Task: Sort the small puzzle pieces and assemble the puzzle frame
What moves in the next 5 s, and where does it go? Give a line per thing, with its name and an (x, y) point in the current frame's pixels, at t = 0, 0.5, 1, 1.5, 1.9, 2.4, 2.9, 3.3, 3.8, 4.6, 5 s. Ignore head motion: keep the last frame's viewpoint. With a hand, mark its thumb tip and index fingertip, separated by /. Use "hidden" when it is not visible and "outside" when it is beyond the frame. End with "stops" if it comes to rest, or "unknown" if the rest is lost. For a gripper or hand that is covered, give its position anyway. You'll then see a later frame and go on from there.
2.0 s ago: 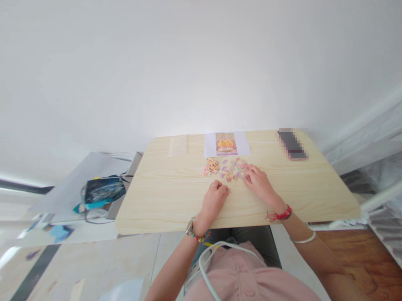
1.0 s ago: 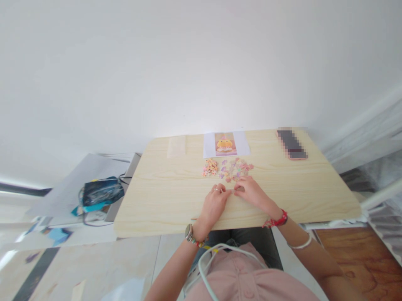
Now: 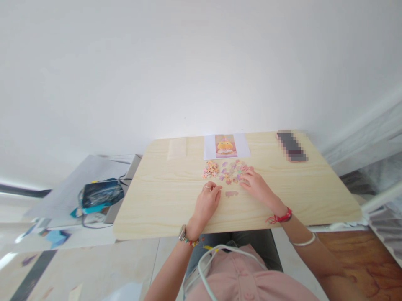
small pink and orange puzzle piece: hidden hidden hidden hidden hidden (244, 179) (241, 191) stops
left hand: (219, 192)/(222, 189) (220, 192)/(223, 190) (219, 192)/(222, 190) (219, 192)/(222, 189) (221, 193)/(224, 190) (227, 197)/(228, 196) (226, 196)/(228, 196) (226, 196)/(227, 195) (226, 195)/(228, 195) (221, 193)/(224, 189) (218, 191)/(220, 187)
right hand: (241, 182)/(239, 182) (242, 179)/(239, 179) (255, 169)/(253, 170) (252, 184)/(251, 183) (252, 180)/(249, 180) (247, 183)/(244, 183) (242, 193)/(242, 193) (241, 195)/(242, 195) (241, 195)/(242, 197) (252, 180)/(249, 182) (258, 178)/(256, 179)

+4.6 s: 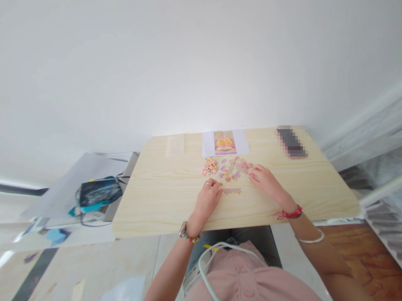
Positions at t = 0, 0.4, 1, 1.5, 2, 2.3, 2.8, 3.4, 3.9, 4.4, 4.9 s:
small mauve puzzle piece: hidden hidden hidden hidden hidden hidden hidden (234, 160) (246, 184) (247, 181) (245, 184)
left hand: (220, 190)/(223, 186) (217, 188)/(220, 184) (214, 187)/(216, 183) (214, 187)/(216, 184) (214, 188)/(216, 185) (215, 188)/(217, 185) (213, 188)/(217, 186) (220, 193)/(223, 190) (224, 193)/(226, 190) (231, 194)/(233, 194) (233, 200)/(236, 196)
right hand: (251, 177)/(248, 179) (257, 175)/(255, 176) (248, 172)/(245, 172) (249, 173)/(247, 174) (254, 174)/(251, 171) (245, 175)/(243, 176) (250, 161)/(248, 162) (233, 162)/(232, 163) (248, 184)/(251, 186) (251, 181)/(246, 184) (249, 185)/(248, 184)

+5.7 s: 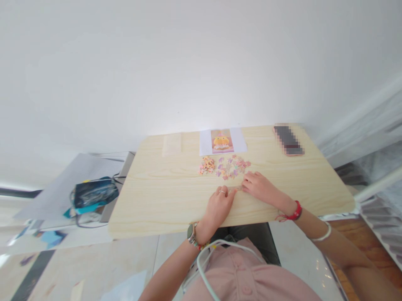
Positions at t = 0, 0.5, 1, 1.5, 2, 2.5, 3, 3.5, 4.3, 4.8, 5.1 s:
small greenish puzzle piece: hidden hidden hidden hidden hidden hidden hidden (239, 164) (247, 183) stops
left hand: (230, 198)/(235, 192) (234, 196)/(237, 192) (230, 194)/(233, 193) (232, 196)/(237, 190) (233, 192)/(237, 190) (221, 193)/(223, 190) (219, 192)/(221, 188) (219, 192)/(221, 188) (218, 193)/(220, 188) (219, 194)/(221, 190) (219, 193)/(222, 191)
right hand: (243, 188)/(246, 188) (244, 188)/(247, 191) (242, 189)/(245, 191) (242, 188)/(245, 192) (244, 190)/(243, 192) (250, 176)/(246, 176) (238, 168)/(235, 167) (238, 165)/(239, 168) (250, 182)/(250, 183) (252, 187)/(247, 185) (251, 186)/(249, 188)

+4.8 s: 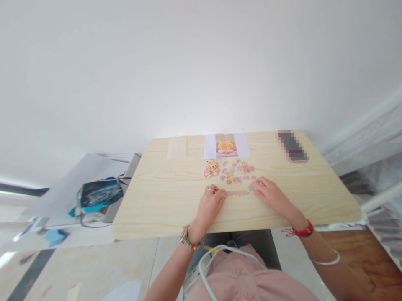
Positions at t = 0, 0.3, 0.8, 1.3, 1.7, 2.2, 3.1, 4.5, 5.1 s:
left hand: (222, 198)/(225, 195) (222, 197)/(225, 195) (224, 197)/(226, 195) (223, 197)/(226, 194) (223, 196)/(226, 194) (224, 195)/(226, 195) (222, 192)/(223, 191) (210, 192)/(213, 187) (215, 184)/(218, 180)
right hand: (256, 192)/(251, 190) (255, 191)/(253, 193) (254, 190)/(252, 189) (256, 187)/(253, 189) (254, 193)/(252, 192) (252, 194)/(252, 194) (249, 191)/(246, 190) (247, 169)/(244, 170) (255, 175)/(251, 174)

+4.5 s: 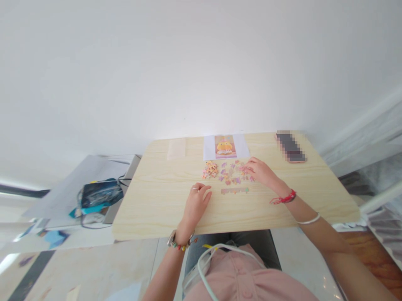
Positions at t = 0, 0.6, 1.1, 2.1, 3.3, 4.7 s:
left hand: (209, 193)/(212, 188) (214, 185)/(217, 181) (221, 172)/(223, 168) (216, 179)/(218, 174) (218, 184)/(220, 181) (230, 180)/(230, 181)
right hand: (246, 169)/(243, 171) (254, 175)/(250, 175) (250, 164)/(248, 166) (257, 174)/(255, 174) (237, 179)/(236, 177) (237, 173)/(237, 175)

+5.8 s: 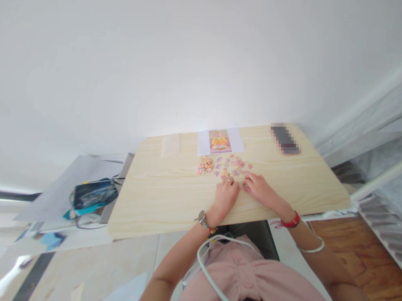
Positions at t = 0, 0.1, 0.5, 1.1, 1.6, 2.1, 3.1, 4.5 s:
small pastel puzzle piece: hidden hidden hidden hidden hidden hidden (240, 177) (225, 193)
left hand: (237, 188)/(236, 189) (236, 188)/(236, 189) (236, 189)/(237, 189) (238, 191)/(238, 191) (226, 188)/(229, 186) (212, 186)/(215, 182) (217, 187)/(219, 183) (220, 198)/(220, 198)
right hand: (244, 187)/(244, 187) (244, 187)/(244, 187) (243, 186)/(244, 188) (244, 188)/(244, 191) (246, 178)/(244, 180) (240, 162)/(238, 164) (241, 179)/(242, 180) (227, 194)/(228, 196)

